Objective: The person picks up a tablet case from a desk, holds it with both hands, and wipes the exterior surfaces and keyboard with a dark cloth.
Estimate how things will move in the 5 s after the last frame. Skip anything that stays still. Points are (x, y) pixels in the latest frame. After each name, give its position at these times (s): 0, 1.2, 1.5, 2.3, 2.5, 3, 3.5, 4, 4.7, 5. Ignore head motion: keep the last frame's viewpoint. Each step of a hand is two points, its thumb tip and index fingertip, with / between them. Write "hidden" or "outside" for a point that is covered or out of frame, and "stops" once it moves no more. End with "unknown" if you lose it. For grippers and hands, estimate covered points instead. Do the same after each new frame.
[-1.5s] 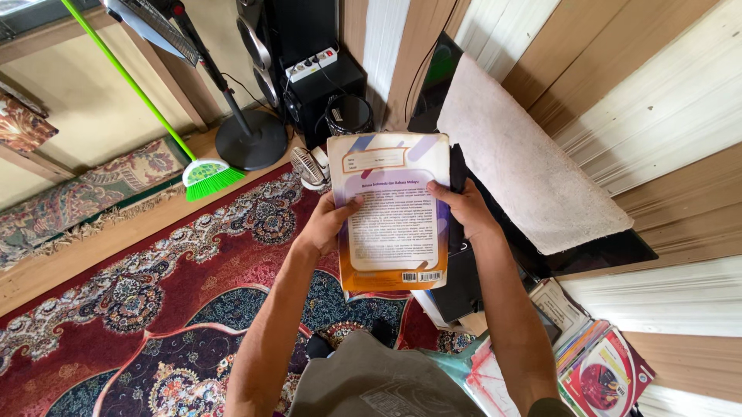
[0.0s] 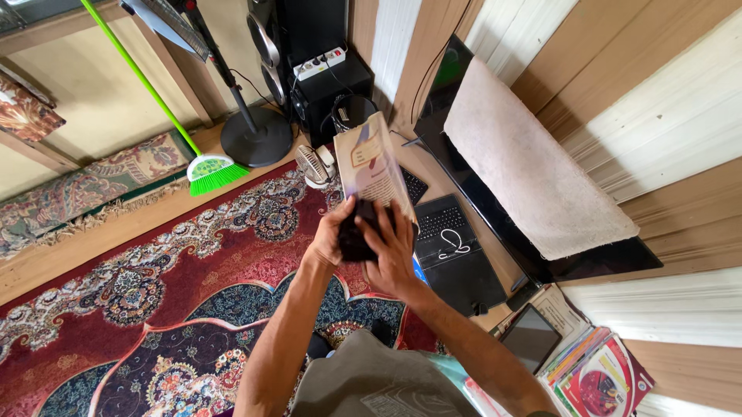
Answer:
Bahasa Indonesia textbook: (373, 180) (334, 200) (340, 225) (395, 232) (397, 232) (410, 237) (413, 243) (439, 315) (461, 366) (492, 389)
dark cleaning cloth: (364, 229) (340, 232) (364, 260) (439, 228) (433, 229) (423, 230) stops
left hand: (351, 193)/(371, 190) (320, 216)/(338, 209) (324, 222)/(340, 217) (375, 229)/(382, 225) (378, 231)/(383, 225) (396, 235)/(406, 234) (434, 294)/(429, 285) (385, 307)/(363, 286) (428, 352)/(429, 344) (459, 373)/(457, 368)
right hand: (364, 248)/(359, 217) (342, 245)/(342, 217) (362, 250)/(364, 242) (442, 233)/(447, 218) (438, 234)/(446, 216) (419, 223)/(418, 213) (435, 236)/(424, 233) (462, 282)/(450, 274) (490, 370)/(477, 359) (519, 390)/(503, 379)

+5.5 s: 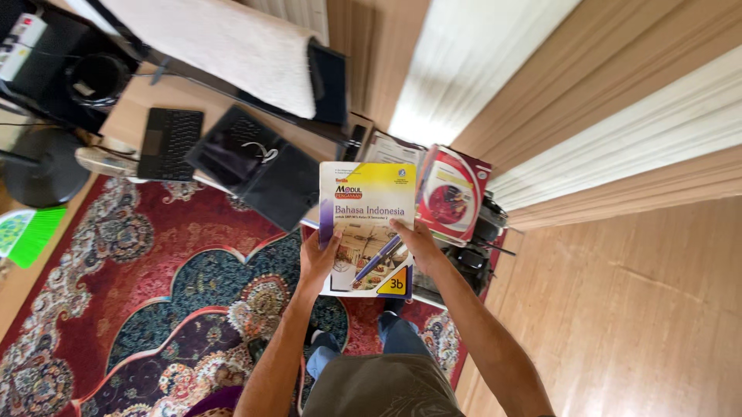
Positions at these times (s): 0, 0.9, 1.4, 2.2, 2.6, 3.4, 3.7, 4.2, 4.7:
Bahasa Indonesia textbook: (366, 229) (467, 209) (474, 186) (478, 176) (474, 177) (457, 195) stops
left hand: (339, 232)/(339, 232) (443, 209)/(438, 209) (447, 193)/(442, 185) (444, 221)/(440, 178) (437, 211)/(436, 174) (425, 230)/(421, 207) (394, 232)/(388, 220) (311, 248)/(306, 250) (239, 265)/(230, 280)
right hand: (391, 223)/(388, 223) (486, 216)/(481, 215) (490, 192)/(485, 193) (482, 207)/(505, 194) (482, 210)/(497, 198) (471, 225)/(491, 209) (443, 238)/(459, 216) (379, 234)/(392, 207) (317, 251)/(331, 221)

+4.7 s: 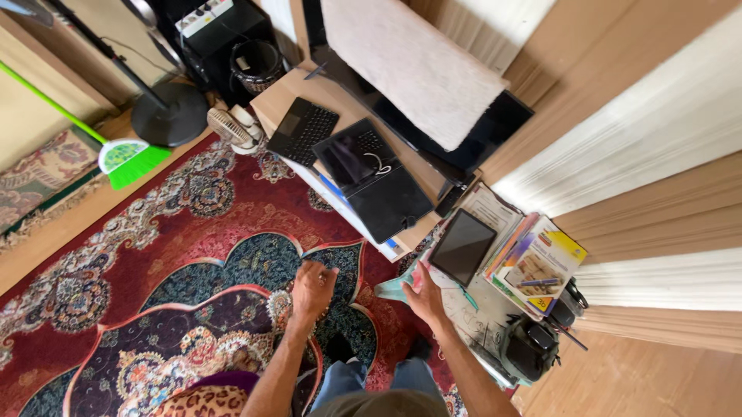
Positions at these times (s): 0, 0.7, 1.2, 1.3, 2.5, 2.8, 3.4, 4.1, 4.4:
black tablet keyboard with touchpad: (303, 131) (303, 131) (303, 131) (303, 131) (296, 133) (293, 132) (274, 115) (270, 110) (295, 128)
left hand: (336, 272)/(323, 283) (287, 229)/(281, 230) (289, 187)/(284, 188) (290, 182)/(285, 183) (268, 158)/(268, 165) (259, 155)/(263, 161) (238, 128)/(243, 132) (222, 131)/(229, 133) (237, 145)/(246, 145)
right hand: (402, 283)/(420, 260) (349, 234)/(365, 210) (349, 201)/(363, 181) (348, 198)/(362, 179) (304, 157)/(321, 145) (304, 157)/(322, 147) (308, 159)/(325, 148) (319, 104)/(310, 110) (339, 125)/(326, 128)

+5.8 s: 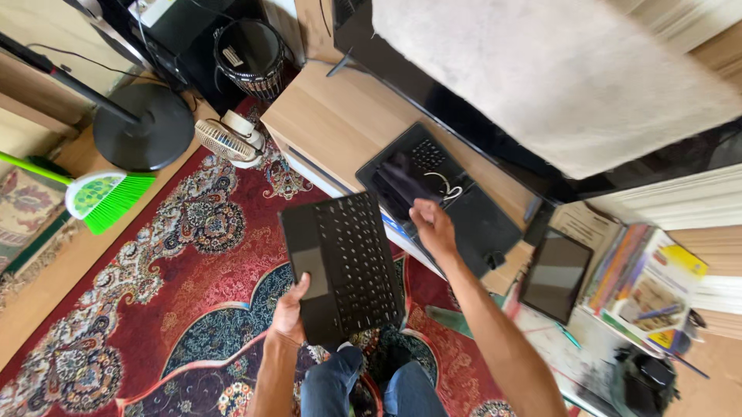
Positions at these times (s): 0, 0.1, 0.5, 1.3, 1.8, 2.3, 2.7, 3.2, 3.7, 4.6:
dark cleaning cloth: (402, 183) (402, 183) (402, 183) (394, 162) (382, 168) (313, 192) (324, 236) (307, 212) (302, 226) (335, 201)
black tablet keyboard with touchpad: (342, 266) (328, 249) (319, 208) (318, 192) (316, 188) (318, 195) (313, 190) (323, 192) (308, 187) (334, 199)
left hand: (309, 274)/(326, 272) (296, 261)/(317, 258) (292, 225)/(308, 217) (295, 215)/(309, 202) (292, 210)/(309, 196) (304, 217)/(324, 205) (291, 216)/(317, 211) (296, 216)/(318, 201) (280, 211)/(299, 196) (299, 224)/(325, 211)
right hand: (413, 212)/(415, 203) (407, 200)/(417, 185) (397, 189)/(410, 163) (408, 170)/(409, 156) (380, 166)/(388, 153) (323, 204)/(320, 190) (333, 246)/(322, 235) (319, 223)/(302, 211) (315, 238)/(300, 225) (349, 209)/(339, 195)

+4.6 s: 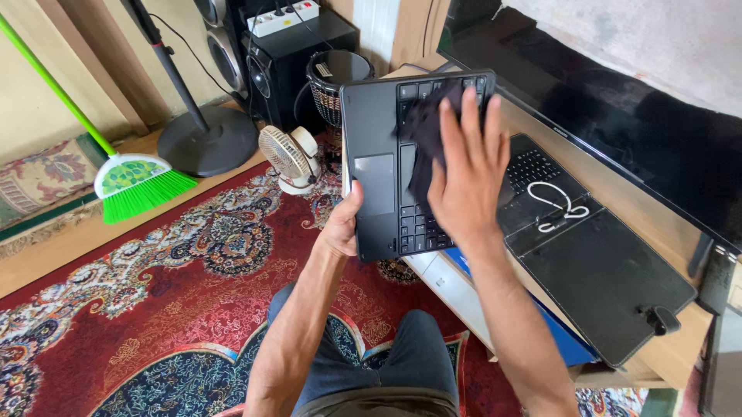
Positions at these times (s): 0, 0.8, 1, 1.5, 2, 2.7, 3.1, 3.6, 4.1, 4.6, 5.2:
dark cleaning cloth: (427, 137) (441, 206) (440, 232) (489, 125) (355, 131) (352, 262) (435, 183) (359, 156) (352, 197) (374, 141) (412, 261)
black tablet keyboard with touchpad: (412, 166) (372, 140) (369, 138) (408, 149) (380, 153) (364, 150) (370, 151) (365, 154) (367, 153) (370, 160) (356, 137)
left hand: (353, 184)/(390, 187) (315, 164)/(350, 151) (312, 161)/(347, 147) (355, 157)/(391, 155) (336, 165)/(367, 156) (309, 167)/(338, 161) (314, 171)/(347, 159) (313, 174)/(348, 166) (318, 176)/(360, 179) (322, 175)/(356, 170) (326, 161)/(342, 150)
right hand: (442, 160)/(447, 106) (454, 188)/(458, 179) (452, 217)/(460, 201) (499, 132)/(525, 101) (356, 149)/(369, 101) (375, 280)/(350, 249) (451, 173)/(455, 156) (367, 184)/(358, 135) (369, 222)/(355, 182) (390, 162)/(380, 116) (417, 246)/(414, 221)

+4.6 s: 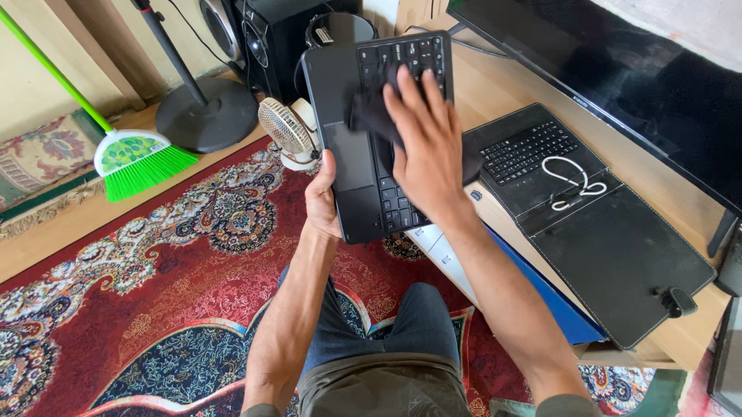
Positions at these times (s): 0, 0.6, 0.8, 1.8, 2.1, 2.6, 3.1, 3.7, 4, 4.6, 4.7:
dark cleaning cloth: (383, 116) (422, 243) (442, 193) (488, 236) (490, 203) (424, 165) (387, 169) (445, 43) (406, 96) (383, 186) (393, 166)
black tablet keyboard with touchpad: (378, 137) (362, 111) (410, 85) (427, 173) (418, 179) (432, 163) (425, 156) (408, 154) (405, 152) (405, 157) (411, 164)
left hand: (326, 153)/(362, 147) (330, 139)/(347, 126) (389, 157)/(374, 115) (376, 143)/(337, 87) (368, 164)/(381, 151) (379, 165)/(398, 154) (338, 185)/(390, 149) (374, 173)/(377, 148) (357, 153)/(373, 152) (357, 163)/(377, 155) (363, 164)/(383, 155)
right hand: (400, 139)/(390, 87) (427, 228)/(424, 202) (457, 170)/(448, 162) (500, 155)/(480, 154) (494, 145)/(480, 146) (427, 195)/(443, 153) (390, 197)/(373, 153) (434, 78)/(438, 18) (406, 132)/(405, 77) (384, 212)/(374, 174) (387, 190)/(374, 150)

